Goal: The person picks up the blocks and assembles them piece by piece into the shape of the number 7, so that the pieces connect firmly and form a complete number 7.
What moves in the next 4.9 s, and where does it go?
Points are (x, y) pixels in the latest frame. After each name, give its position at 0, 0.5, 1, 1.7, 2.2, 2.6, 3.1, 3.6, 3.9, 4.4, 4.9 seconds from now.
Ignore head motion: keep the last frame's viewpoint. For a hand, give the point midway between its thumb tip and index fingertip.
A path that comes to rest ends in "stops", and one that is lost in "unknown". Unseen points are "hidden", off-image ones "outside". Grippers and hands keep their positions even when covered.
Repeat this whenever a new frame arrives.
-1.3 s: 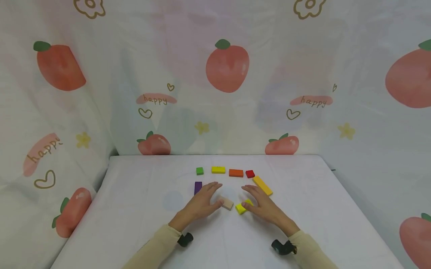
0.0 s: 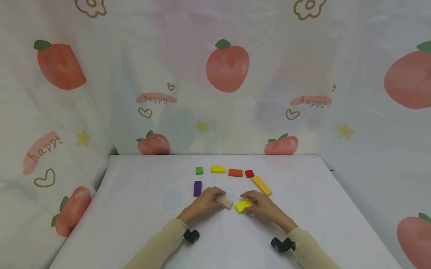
plain wooden block: (226, 202) (225, 202) (225, 203) (221, 207) (220, 209) (222, 211) stops
bright yellow block: (244, 205) (244, 206) (244, 205) (244, 202) (240, 200) (238, 201) (236, 202) stops
left hand: (233, 199) (232, 201) (233, 203) (228, 208) (228, 211) (229, 214) (231, 215) (231, 215) (230, 214) stops

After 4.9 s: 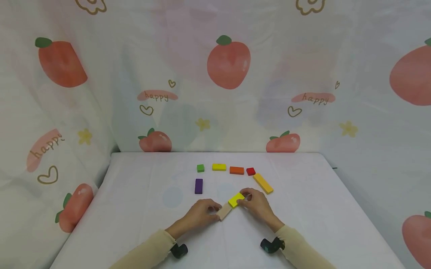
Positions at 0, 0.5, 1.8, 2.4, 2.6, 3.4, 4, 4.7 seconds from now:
plain wooden block: (224, 211) (226, 210) (232, 214) stops
left hand: (229, 212) (229, 212) (237, 216) (238, 213) stops

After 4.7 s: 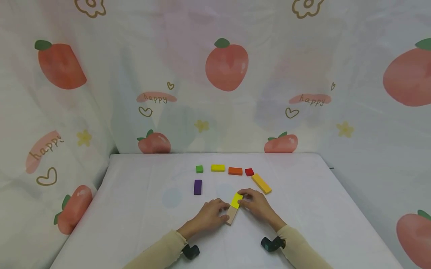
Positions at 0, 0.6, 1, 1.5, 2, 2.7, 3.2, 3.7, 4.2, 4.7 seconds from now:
right hand: (246, 197) (249, 196) (253, 192) (261, 186) (266, 181) (260, 171) (252, 169) (250, 170) stops

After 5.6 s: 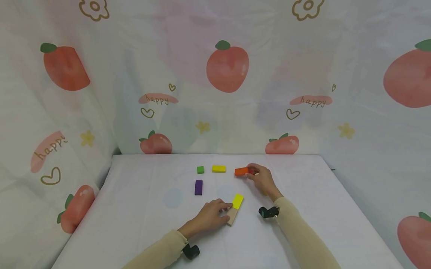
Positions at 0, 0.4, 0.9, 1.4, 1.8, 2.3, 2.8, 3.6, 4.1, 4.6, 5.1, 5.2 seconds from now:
red-orange block: (242, 171) (242, 171) (245, 174) (246, 177) (246, 181) (245, 185) (244, 187) (244, 187) (243, 188) (243, 188) (240, 190) (240, 190)
right hand: (254, 171) (255, 170) (257, 171) (258, 173) (257, 176) (255, 179) (254, 181) (253, 184) (253, 186) (253, 187) stops

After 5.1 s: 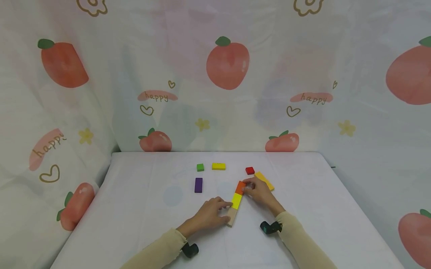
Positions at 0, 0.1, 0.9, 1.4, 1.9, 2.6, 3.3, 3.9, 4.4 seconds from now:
left hand: (239, 211) (239, 212) (239, 217) (239, 214) (241, 201) stops
right hand: (251, 186) (250, 186) (248, 190) (247, 190) (247, 191) (247, 191) (255, 182) (267, 177) (272, 176)

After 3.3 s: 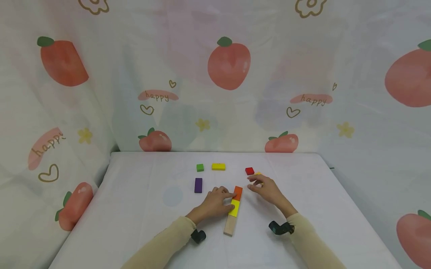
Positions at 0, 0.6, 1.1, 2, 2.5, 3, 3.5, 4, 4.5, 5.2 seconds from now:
long golden-yellow block: (259, 175) (259, 175) (259, 175) (264, 182) (264, 184) (265, 185) (264, 183) (261, 181) (254, 179) (247, 176)
right hand: (255, 182) (267, 177) (272, 176) (271, 180) (271, 181) (273, 178) (272, 176) (270, 174) (264, 172) (257, 169)

